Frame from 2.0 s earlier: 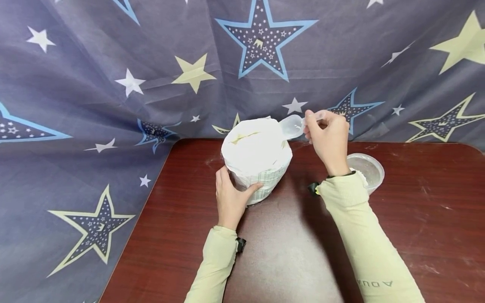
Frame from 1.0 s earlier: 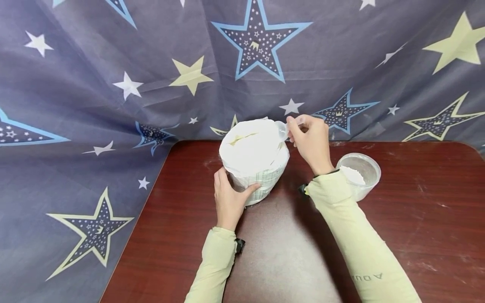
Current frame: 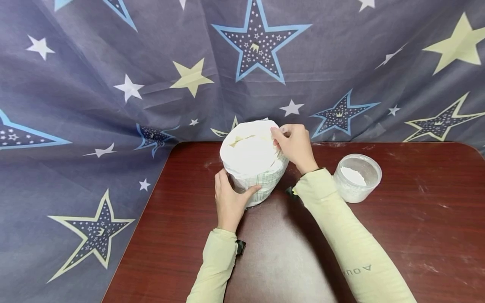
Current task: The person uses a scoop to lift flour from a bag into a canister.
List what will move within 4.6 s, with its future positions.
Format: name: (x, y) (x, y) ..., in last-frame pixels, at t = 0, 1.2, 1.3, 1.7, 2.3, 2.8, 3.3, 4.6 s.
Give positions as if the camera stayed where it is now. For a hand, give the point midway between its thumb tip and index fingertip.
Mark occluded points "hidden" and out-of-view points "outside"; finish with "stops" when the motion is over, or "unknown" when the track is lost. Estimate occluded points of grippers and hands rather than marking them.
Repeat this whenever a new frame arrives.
translucent plastic scoop: (274, 137) (281, 136) (282, 136) (291, 138) (312, 138) (334, 140) (354, 144) (388, 158)
right hand: (267, 134) (283, 133) (285, 133) (296, 133) (322, 133) (348, 136) (368, 142) (403, 153)

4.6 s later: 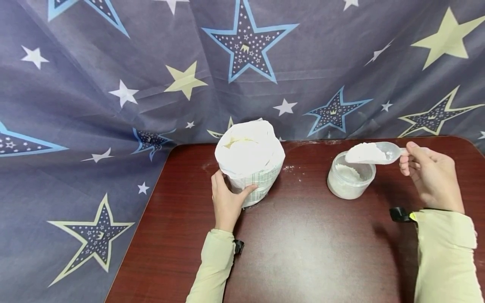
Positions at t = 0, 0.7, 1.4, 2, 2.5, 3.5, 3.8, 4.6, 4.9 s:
translucent plastic scoop: (380, 153) (383, 156) (387, 153) (374, 139) (341, 132) (285, 130) (280, 133) (277, 136) (269, 140)
right hand: (395, 148) (392, 147) (392, 145) (385, 133) (349, 124) (288, 123) (281, 129) (269, 135) (262, 138)

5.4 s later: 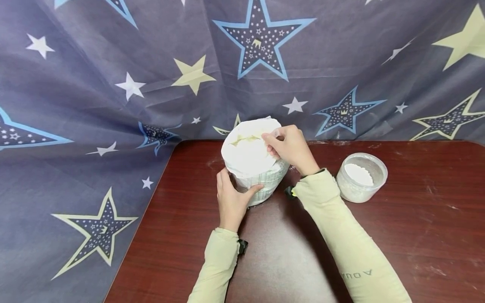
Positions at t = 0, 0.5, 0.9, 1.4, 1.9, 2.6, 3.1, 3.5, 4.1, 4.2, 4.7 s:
translucent plastic scoop: (266, 141) (267, 140) (261, 144) (271, 141) (277, 138) (285, 139) (300, 140) (319, 141) (356, 144) (365, 147) (390, 157)
right hand: (260, 142) (260, 141) (256, 145) (268, 140) (275, 138) (288, 134) (310, 134) (333, 136) (374, 143) (384, 145) (407, 156)

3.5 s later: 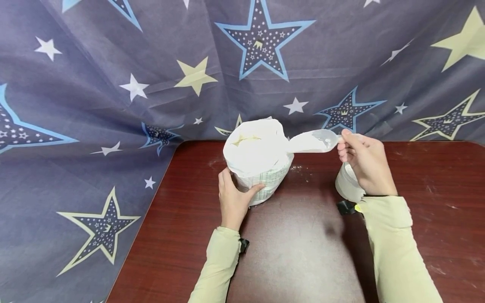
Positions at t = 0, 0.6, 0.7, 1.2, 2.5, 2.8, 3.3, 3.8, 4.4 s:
translucent plastic scoop: (319, 141) (356, 144) (365, 147) (390, 156) (400, 163) (396, 163) (400, 160) (385, 149) (349, 137)
right hand: (333, 136) (374, 143) (383, 145) (407, 156) (409, 155) (405, 155) (404, 154) (396, 141) (358, 129)

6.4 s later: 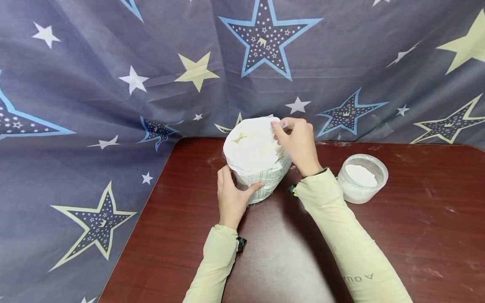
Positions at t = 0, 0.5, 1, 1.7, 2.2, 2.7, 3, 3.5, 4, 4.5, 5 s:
translucent plastic scoop: (274, 130) (258, 136) (257, 138) (263, 137) (276, 134) (283, 134) (283, 135) (289, 135) (302, 138) (323, 138) (345, 143)
right hand: (267, 129) (251, 135) (253, 139) (259, 136) (273, 131) (280, 131) (281, 133) (291, 132) (311, 133) (336, 134) (360, 140)

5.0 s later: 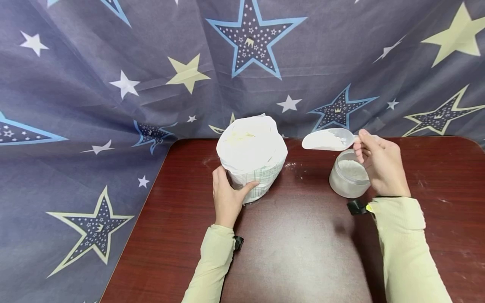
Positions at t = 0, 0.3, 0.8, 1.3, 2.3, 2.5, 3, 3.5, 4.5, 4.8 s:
translucent plastic scoop: (335, 139) (347, 141) (365, 145) (379, 151) (385, 156) (386, 156) (390, 153) (388, 148) (320, 125) (305, 120)
right hand: (349, 135) (362, 137) (381, 142) (394, 144) (393, 148) (393, 149) (397, 147) (396, 141) (325, 118) (311, 113)

